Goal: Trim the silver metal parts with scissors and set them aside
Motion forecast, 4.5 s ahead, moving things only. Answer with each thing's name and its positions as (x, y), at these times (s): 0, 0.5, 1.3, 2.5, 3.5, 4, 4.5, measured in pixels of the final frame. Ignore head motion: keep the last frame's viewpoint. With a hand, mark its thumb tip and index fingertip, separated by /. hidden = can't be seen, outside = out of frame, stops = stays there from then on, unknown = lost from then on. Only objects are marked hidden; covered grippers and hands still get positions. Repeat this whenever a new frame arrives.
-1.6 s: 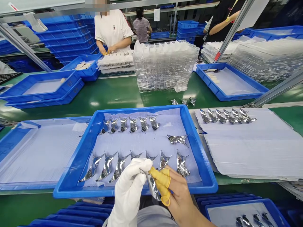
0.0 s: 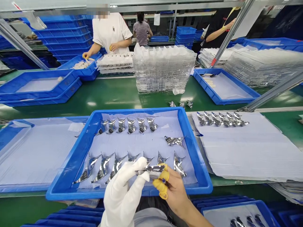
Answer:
silver metal part: (152, 169) (147, 167) (155, 164) (149, 178) (148, 175) (151, 183) (152, 181)
left hand: (143, 174)/(139, 164) (137, 163)/(138, 152) (143, 178)/(150, 172) (139, 154)/(137, 153) (142, 153)/(138, 152) (146, 156)/(144, 157) (149, 156)/(148, 158)
right hand: (153, 178)/(151, 187) (158, 181)/(152, 184) (157, 170)/(156, 183) (155, 175)/(158, 183) (157, 170)/(155, 177) (156, 168)/(156, 176) (157, 166)/(155, 175)

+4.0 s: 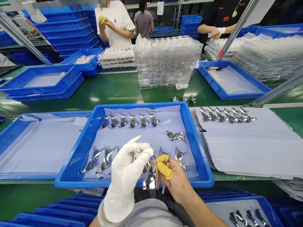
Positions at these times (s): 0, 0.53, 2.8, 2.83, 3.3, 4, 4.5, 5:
silver metal part: (151, 175) (152, 174) (256, 116) stops
silver metal part: (176, 136) (176, 136) (184, 134) (183, 135) (183, 137) (159, 160) (151, 159) (156, 162)
thin trimming tool: (164, 188) (164, 186) (244, 138) (243, 139) (222, 162) hidden hidden hidden
left hand: (147, 149)/(145, 150) (150, 149)/(149, 151) (178, 138)/(181, 138) (178, 139)/(183, 139) (181, 130)/(183, 132) (147, 148)/(148, 143) (135, 143)/(147, 146) (145, 154)/(143, 144)
right hand: (157, 161)/(157, 169) (158, 159)/(156, 168) (237, 118)/(234, 122) (236, 120)/(231, 124) (209, 140)/(200, 142) (160, 167)/(168, 174) (161, 172)/(154, 175) (165, 176)/(157, 178)

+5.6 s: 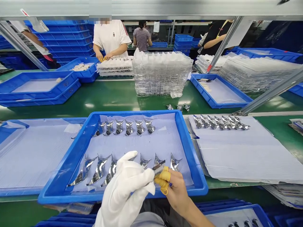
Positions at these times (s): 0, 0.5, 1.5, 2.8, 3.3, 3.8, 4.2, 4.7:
silver metal part: (158, 168) (149, 180) (149, 180) (151, 184) (150, 186) (154, 186) (152, 178) (153, 173)
left hand: (143, 183)/(152, 174) (142, 155)/(139, 152) (145, 157)/(141, 153) unknown
right hand: (157, 177)/(154, 189) (154, 184)/(159, 196) (157, 181)/(158, 187) (153, 178)/(160, 183) (152, 167)/(158, 179) (163, 175)/(164, 187) (159, 181)/(161, 187) (159, 185)/(158, 193)

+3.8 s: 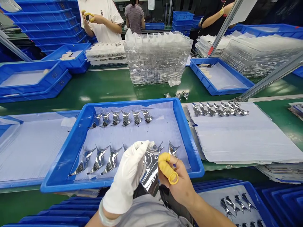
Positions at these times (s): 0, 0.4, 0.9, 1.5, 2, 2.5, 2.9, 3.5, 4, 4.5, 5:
silver metal part: (150, 172) (148, 165) (149, 160) (147, 149) (147, 136) (158, 112) (159, 115) stops
silver metal part: (82, 162) (82, 162) (82, 162) (82, 162) (82, 162) (82, 162) (84, 162) (126, 154) (138, 145) (140, 153) (145, 150)
thin trimming tool: hidden hidden hidden hidden hidden (175, 119) (168, 130) (145, 167) (149, 172) (153, 179) (152, 181)
left hand: (146, 151)/(148, 146) (143, 146)/(141, 143) (144, 154)/(142, 144) (133, 157)/(136, 148) (117, 140)/(122, 137) (81, 139)/(86, 139) (94, 146)/(90, 148) (123, 141)/(126, 139) (139, 148)/(128, 133) (127, 151)/(125, 143) (129, 156)/(130, 151)
right hand: (158, 161)/(160, 172) (155, 167)/(158, 172) (155, 170)/(155, 178) (147, 158)/(151, 169) (149, 139)/(151, 144) (156, 114)/(158, 115) (160, 130)/(160, 134) (132, 150)/(135, 156) (144, 154)/(145, 162) (153, 160)/(141, 164) (147, 156)/(143, 166)

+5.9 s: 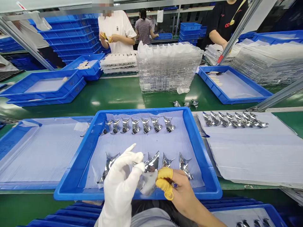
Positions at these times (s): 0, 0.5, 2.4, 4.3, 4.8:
silver metal part: (149, 173) (151, 181) (156, 180) (178, 121) (181, 124)
silver metal part: (108, 167) (108, 167) (108, 167) (108, 167) (121, 158)
left hand: (141, 161)/(139, 158) (143, 152)/(140, 153) (148, 154)/(148, 153) (109, 154)/(110, 152) (115, 150)/(118, 150)
right hand: (156, 177)/(157, 189) (158, 173)/(161, 179) (165, 174)/(165, 182) (182, 126)/(179, 127) (160, 164)/(165, 173)

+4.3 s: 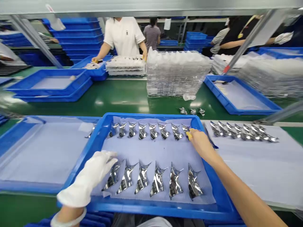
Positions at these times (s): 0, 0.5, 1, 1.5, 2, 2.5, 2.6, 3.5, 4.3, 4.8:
silver metal part: (113, 176) (132, 168) (174, 183) (180, 189) (180, 193) (172, 194) (170, 192) (170, 205) (171, 208) (174, 191)
left hand: (115, 161)/(116, 158) (126, 160)/(128, 158) (159, 167)/(162, 161) (165, 183)/(168, 174) (167, 185)/(170, 177) (161, 180)/(160, 173) (161, 179)/(160, 173) (162, 185)/(163, 179) stops
right hand: (191, 135)/(187, 136) (173, 177)/(177, 187) (181, 188)/(184, 198) (193, 201)/(179, 204) (187, 206)/(172, 206) (192, 197)/(176, 185) (188, 195)/(173, 189) (181, 199)/(163, 192) (182, 203)/(168, 194) (175, 188)/(168, 181)

